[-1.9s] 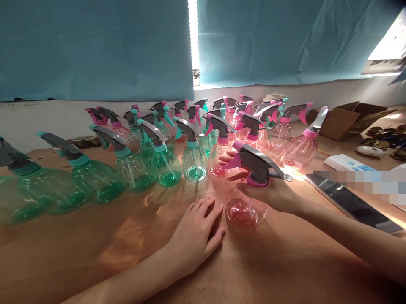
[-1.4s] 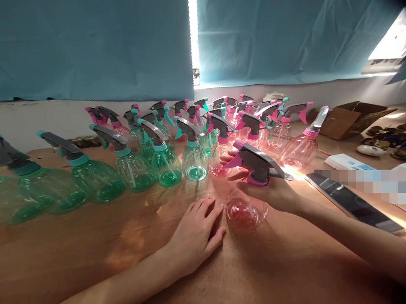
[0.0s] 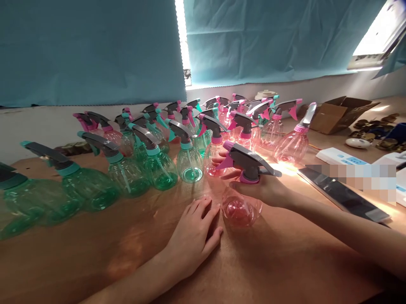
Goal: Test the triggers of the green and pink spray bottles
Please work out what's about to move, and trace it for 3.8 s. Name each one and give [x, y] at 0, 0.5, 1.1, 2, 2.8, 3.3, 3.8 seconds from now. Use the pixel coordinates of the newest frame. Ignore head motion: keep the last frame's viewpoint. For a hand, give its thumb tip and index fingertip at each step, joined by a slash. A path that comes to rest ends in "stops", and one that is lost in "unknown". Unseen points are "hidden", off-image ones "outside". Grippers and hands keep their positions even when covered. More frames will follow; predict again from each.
pink spray bottle: [244, 192] [241, 191] [265, 190] [274, 149] [265, 136] [269, 141] [269, 141]
left hand: [219, 227]/[222, 207] [219, 229]/[223, 208] [220, 230]/[224, 212] [271, 200]/[272, 187] [272, 191]/[273, 179] [273, 189]/[276, 179] [275, 187]/[277, 178]
right hand: [230, 183]/[213, 158] [223, 185]/[225, 177] [256, 203]/[265, 179] [267, 153]/[276, 140] [259, 144]/[272, 144] [305, 135]/[312, 135] [287, 141]/[290, 137]

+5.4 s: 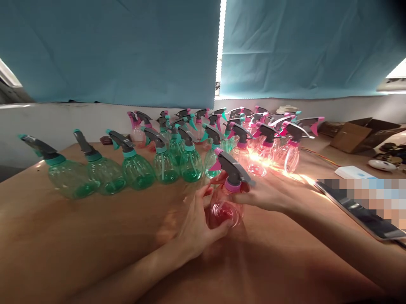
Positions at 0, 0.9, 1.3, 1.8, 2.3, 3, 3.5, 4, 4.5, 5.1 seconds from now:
pink spray bottle: [228, 197] [246, 206] [269, 194] [276, 180] [270, 181] [262, 178] stops
left hand: [231, 221]/[213, 185] [241, 239]/[230, 198] [238, 236]/[230, 198] [236, 231]/[231, 203] [239, 219]/[236, 197] [235, 219]/[235, 200] [235, 219]/[235, 201] [235, 220]/[233, 202] stops
right hand: [226, 197]/[217, 184] [240, 188]/[221, 174] [252, 183]/[252, 179] [258, 177]/[258, 174] [247, 180]/[235, 159] [244, 183]/[234, 177] [243, 182]/[236, 180] [242, 185]/[240, 180] [248, 185]/[243, 181] [245, 185]/[232, 166]

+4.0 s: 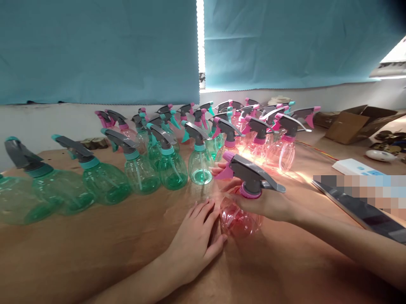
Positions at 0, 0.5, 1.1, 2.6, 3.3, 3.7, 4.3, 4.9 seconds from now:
right hand: [229, 198]/[225, 193] [236, 197]/[229, 193] [232, 198]/[216, 174] [224, 200]/[212, 175] [225, 198]/[220, 193] [226, 200]/[212, 174] [232, 195]/[232, 193] [229, 196]/[219, 188]

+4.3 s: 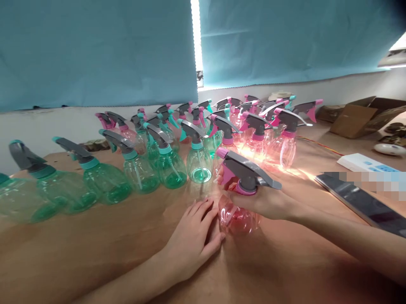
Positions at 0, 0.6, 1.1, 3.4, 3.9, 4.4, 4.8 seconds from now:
right hand: [228, 193]/[227, 191] [225, 194]/[215, 186] [225, 192]/[219, 193] [225, 192]/[216, 186] [232, 191]/[235, 195] [228, 193]/[224, 189] [226, 192]/[225, 192]

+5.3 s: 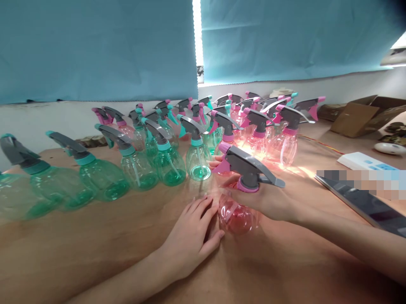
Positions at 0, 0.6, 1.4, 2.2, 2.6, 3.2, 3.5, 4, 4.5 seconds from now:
pink spray bottle: [243, 196] [243, 196] hidden [242, 196] [244, 197] [320, 160] [321, 136] [305, 137] [305, 136]
left hand: [221, 233]/[220, 211] [221, 232]/[221, 210] [220, 233]/[220, 210] [219, 228]/[220, 209] [217, 225]/[220, 205] [251, 213]/[250, 196] [296, 197]/[294, 182] [308, 193]/[307, 178] [310, 194]/[307, 183]

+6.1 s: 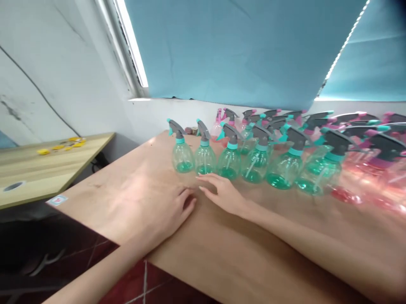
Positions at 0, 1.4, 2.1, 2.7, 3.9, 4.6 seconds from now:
green spray bottle: [182, 152] [180, 162] [308, 219] [380, 224] [402, 228] [394, 225]
left hand: [195, 199]/[197, 195] [189, 174]/[172, 159] unknown
right hand: [204, 188]/[195, 181] [213, 190]/[208, 177] [333, 203]/[325, 184] outside outside outside/[405, 194]

